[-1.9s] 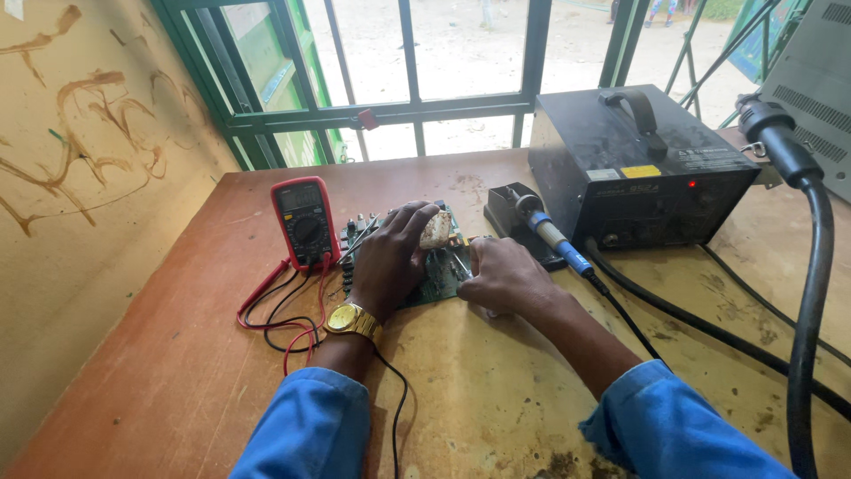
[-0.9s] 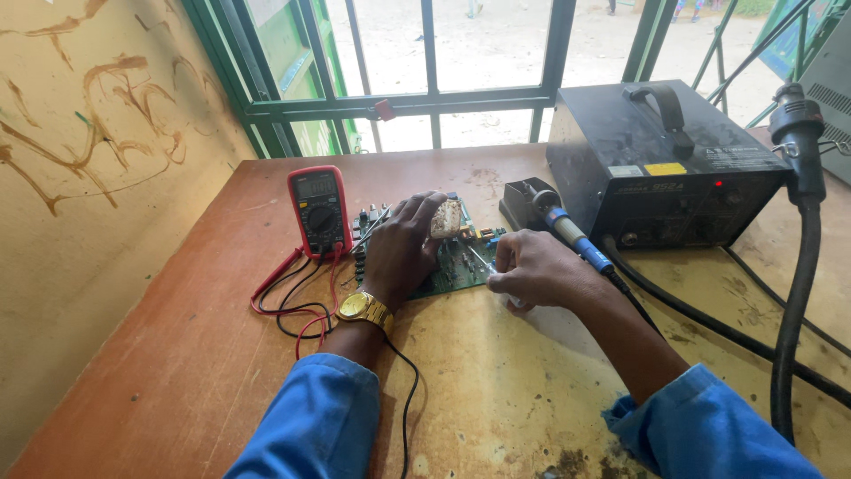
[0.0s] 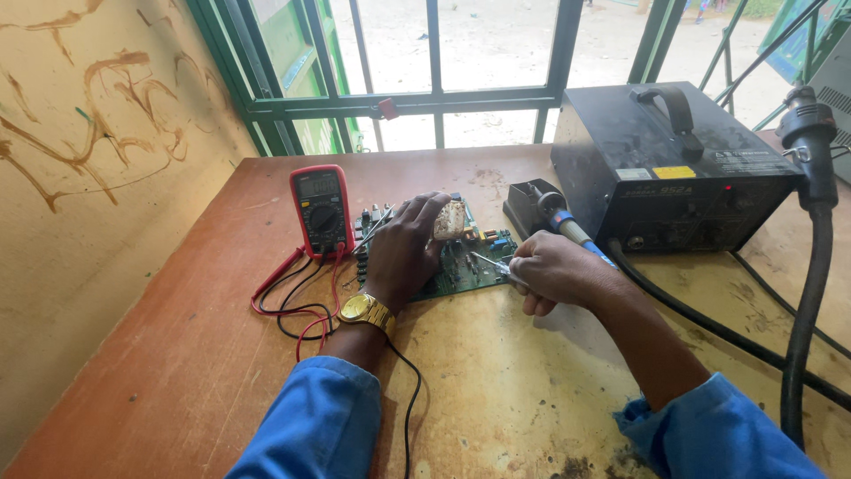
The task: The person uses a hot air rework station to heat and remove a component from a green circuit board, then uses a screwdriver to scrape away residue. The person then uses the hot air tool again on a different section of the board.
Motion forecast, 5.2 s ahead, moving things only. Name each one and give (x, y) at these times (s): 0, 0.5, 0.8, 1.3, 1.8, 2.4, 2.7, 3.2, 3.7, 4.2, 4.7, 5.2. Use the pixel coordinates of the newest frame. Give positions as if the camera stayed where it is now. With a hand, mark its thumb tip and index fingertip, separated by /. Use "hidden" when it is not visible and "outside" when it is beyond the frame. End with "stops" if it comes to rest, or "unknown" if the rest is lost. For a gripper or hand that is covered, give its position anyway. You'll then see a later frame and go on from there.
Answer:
clear-handled screwdriver: (503, 267) (491, 238) (479, 255) (495, 243) (497, 265) (496, 273) (500, 275) (497, 280) (501, 281) (497, 283) (499, 277) (501, 273)
left hand: (441, 237)/(450, 200) (440, 235)/(453, 202) (440, 236)/(463, 212) (434, 229)/(449, 201) (431, 235)/(437, 197) (434, 234)/(440, 199) (434, 235)/(439, 202) (429, 237)/(441, 203) (434, 238)/(443, 205) (436, 239)/(444, 207) (423, 244)/(441, 203) (435, 235)/(458, 213)
right hand: (515, 276)/(510, 294) (505, 243)/(502, 254) (480, 257)/(483, 264) (509, 240)/(501, 259) (503, 269)/(507, 275) (500, 286)/(501, 276) (508, 291)/(508, 281) (500, 295)/(507, 287) (499, 298)/(510, 289) (495, 296)/(506, 289) (507, 293)/(512, 285) (508, 278)/(508, 281)

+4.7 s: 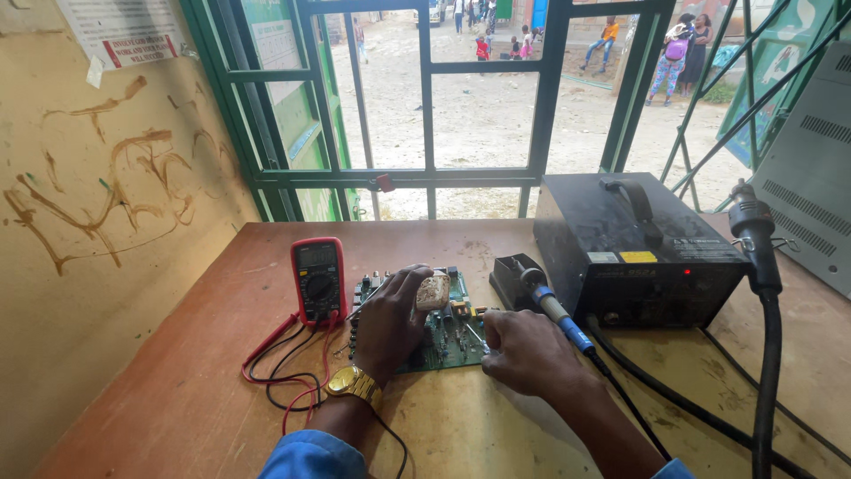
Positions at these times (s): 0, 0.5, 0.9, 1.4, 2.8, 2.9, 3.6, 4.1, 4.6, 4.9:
small white flux container: (432, 291) (444, 295) (441, 293) (433, 292) (430, 291) (428, 292) (392, 278) (381, 291) (377, 309) (382, 315)
clear-handled screwdriver: (485, 346) (487, 342) (489, 344) (489, 334) (491, 348) (486, 335) (454, 344) (446, 337) (429, 354) (413, 371)
left hand: (414, 311)/(432, 273) (425, 303)/(448, 284) (423, 300)/(444, 279) (420, 303)/(433, 275) (422, 306)/(431, 275) (421, 306)/(427, 275) (404, 292)/(381, 263) (396, 309)/(374, 273) (400, 321)/(369, 299) (363, 290)/(358, 287)
right hand: (493, 362)/(498, 354) (493, 348)/(494, 350) (493, 345)/(503, 355) (502, 316)/(500, 332) (498, 351)/(500, 361) (492, 340)/(501, 347) (461, 362)/(460, 352) (445, 351)/(454, 349) (419, 365)/(433, 360) (402, 381)/(419, 379)

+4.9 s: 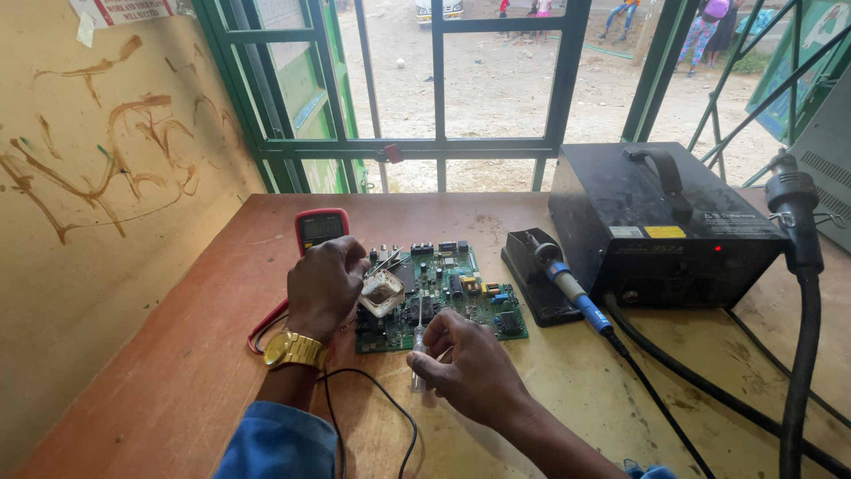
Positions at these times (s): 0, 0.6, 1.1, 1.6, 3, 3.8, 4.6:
clear-handled screwdriver: (419, 346) (407, 360) stops
metal tweezers: (382, 263) (382, 263) (382, 263) (382, 263) (382, 263) (363, 279) (339, 274)
left hand: (368, 263)/(363, 260) (355, 278)/(362, 271) (360, 297)/(364, 288) (353, 300)/(361, 297) (361, 295)/(378, 277) (374, 257)/(381, 251) (366, 240)/(365, 240)
right hand: (408, 357)/(426, 354) (403, 362)/(426, 361) (409, 354)/(432, 355) (423, 340)/(444, 344) (449, 332)/(460, 320) (446, 331)/(457, 320) (446, 326)/(453, 312)

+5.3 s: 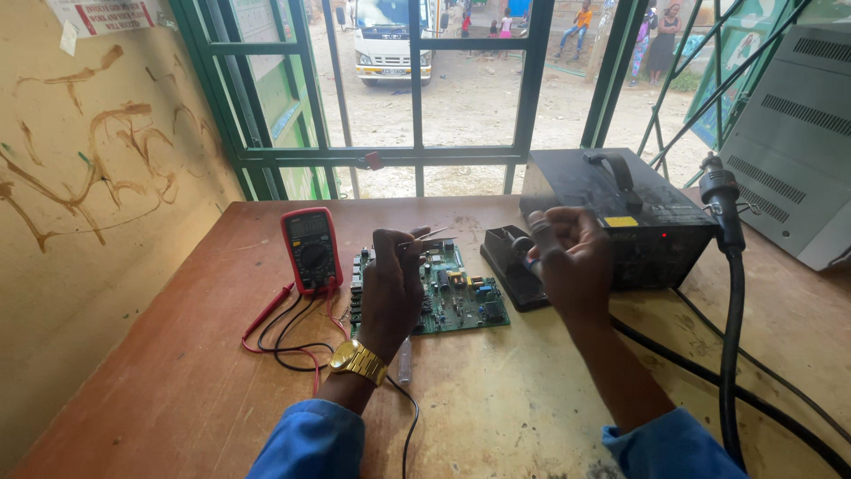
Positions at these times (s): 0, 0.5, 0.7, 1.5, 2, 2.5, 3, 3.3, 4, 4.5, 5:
metal tweezers: (425, 238) (412, 240) (410, 241) (411, 244) (401, 253) (380, 238) (387, 238) (400, 242) (427, 263) (442, 269) (444, 269)
black hot air gun with hose: (722, 202) (723, 201) (720, 198) (743, 172) (594, 161) (499, 196) (498, 227) (518, 239) (522, 246) stops
left hand: (418, 241)/(411, 240) (401, 243)/(399, 243) (398, 243)/(395, 240) (397, 246)/(393, 242) (379, 236)/(373, 235) (385, 236)/(358, 213) (392, 237)/(366, 203) (405, 245)/(379, 205) (439, 261)/(427, 254) (440, 268)/(434, 248) (442, 268)/(431, 251)
right hand: (531, 219)/(542, 219) (704, 201)/(669, 222) (756, 228)/(698, 252) (773, 235)/(741, 219) (604, 190)/(630, 184) (497, 206)/(506, 191) (511, 204)/(514, 228) (527, 210)/(533, 228) (521, 224)/(531, 239) stops

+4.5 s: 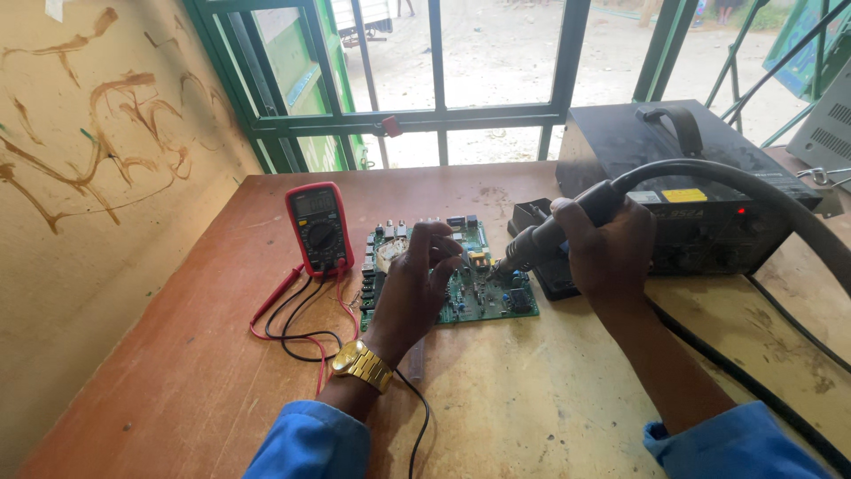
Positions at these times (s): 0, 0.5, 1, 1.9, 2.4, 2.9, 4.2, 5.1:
left hand: (457, 255)/(450, 232) (459, 255)/(447, 235) (457, 254)/(445, 236) (459, 256)/(445, 239) (456, 255)/(443, 240) (456, 257)/(444, 240) (462, 257)/(448, 241) (468, 264)/(457, 252)

